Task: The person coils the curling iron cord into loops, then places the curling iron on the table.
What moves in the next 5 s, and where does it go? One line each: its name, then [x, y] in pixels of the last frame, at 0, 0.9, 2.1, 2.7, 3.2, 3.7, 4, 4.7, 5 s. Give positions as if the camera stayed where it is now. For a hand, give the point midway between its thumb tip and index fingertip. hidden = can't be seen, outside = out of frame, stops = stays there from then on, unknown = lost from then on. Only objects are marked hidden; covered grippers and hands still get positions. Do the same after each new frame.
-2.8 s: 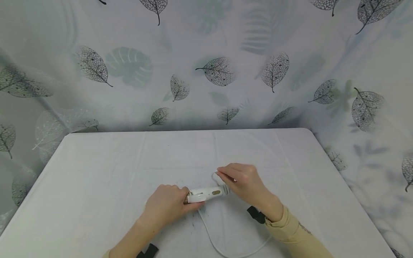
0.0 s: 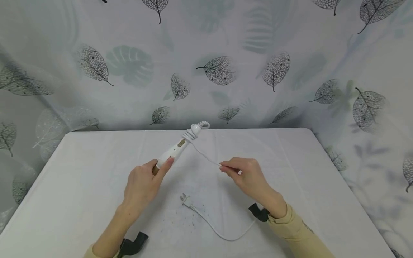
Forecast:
white curling iron with cord: [174, 152] [189, 161] [206, 184] [208, 194] [207, 195] [204, 194] [202, 191] [195, 181] [193, 178]
left hand: [166, 171] [178, 180] [192, 200] [188, 205] [188, 206] [189, 206] [189, 204] [182, 196] [181, 193]
right hand: [223, 169] [222, 170] [226, 170] [234, 162] [231, 163] [227, 168] [224, 170] stops

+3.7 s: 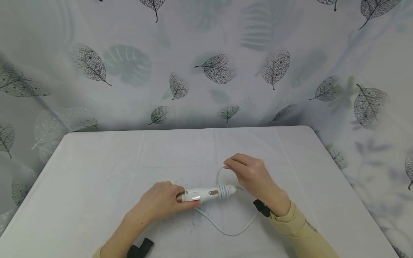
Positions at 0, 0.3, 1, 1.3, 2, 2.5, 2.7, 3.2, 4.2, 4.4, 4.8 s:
white curling iron with cord: [204, 194] [202, 191] [194, 181] [192, 179] [188, 169] [189, 167] [190, 167] [189, 165] [184, 158] [183, 158] [189, 163]
left hand: [189, 206] [189, 204] [182, 196] [180, 193] [179, 185] [179, 184] [179, 184] [179, 183] [175, 178] [175, 178] [180, 182]
right hand: [227, 167] [223, 170] [221, 173] [222, 172] [214, 174] [219, 173] [222, 171] [218, 170] [221, 168] stops

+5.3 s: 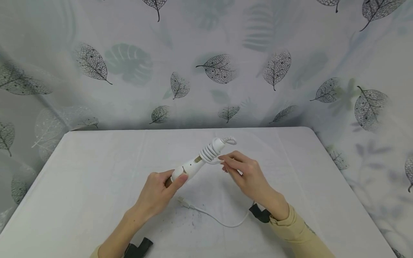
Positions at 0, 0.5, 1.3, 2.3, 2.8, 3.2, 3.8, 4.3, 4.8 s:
white curling iron with cord: [192, 167] [196, 174] [201, 191] [209, 206] [212, 214] [212, 212] [210, 209] [206, 200] [204, 193]
left hand: [182, 183] [187, 188] [193, 203] [195, 214] [195, 222] [195, 220] [195, 218] [193, 211] [190, 206]
right hand: [224, 163] [226, 166] [225, 170] [219, 175] [229, 180] [229, 176] [232, 174] [239, 172] [238, 171]

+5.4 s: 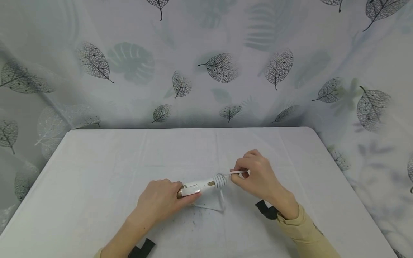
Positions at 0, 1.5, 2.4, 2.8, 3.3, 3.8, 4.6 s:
white curling iron with cord: [201, 186] [197, 179] [197, 178] [194, 176] [190, 168] [185, 164] [182, 157]
left hand: [188, 201] [185, 194] [185, 193] [184, 193] [180, 185] [177, 180] [172, 175]
right hand: [240, 174] [216, 178] [213, 182] [212, 182] [217, 177] [215, 178] [222, 170]

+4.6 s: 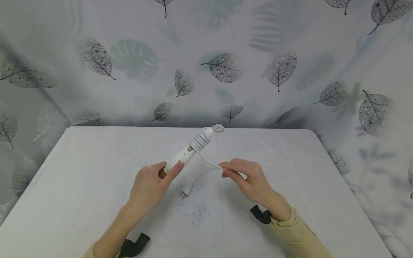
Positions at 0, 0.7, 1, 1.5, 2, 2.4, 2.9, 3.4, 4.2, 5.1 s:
white curling iron with cord: [183, 157] [188, 162] [191, 166] [198, 178] [205, 194] [206, 199] [211, 209] [212, 209] [207, 197] [198, 178]
left hand: [173, 175] [181, 178] [184, 181] [189, 193] [197, 208] [195, 210] [195, 217] [195, 217] [193, 208] [188, 194]
right hand: [224, 171] [227, 169] [230, 166] [237, 163] [231, 170] [231, 172] [228, 175] [228, 171] [227, 173] [220, 179]

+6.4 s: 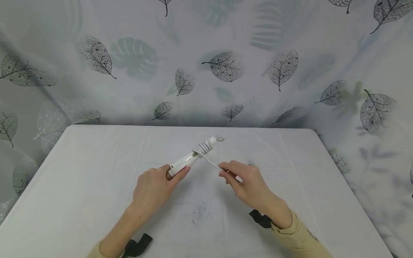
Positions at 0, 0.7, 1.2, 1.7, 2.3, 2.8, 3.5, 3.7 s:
white curling iron with cord: [187, 161] [184, 157] [185, 157] [187, 159] [185, 158] [194, 166] [208, 191] [208, 192]
left hand: [179, 179] [177, 175] [179, 175] [180, 177] [179, 176] [187, 182] [197, 203] [197, 205]
right hand: [221, 174] [222, 175] [221, 176] [223, 173] [224, 171] [222, 177] [225, 171] [227, 168]

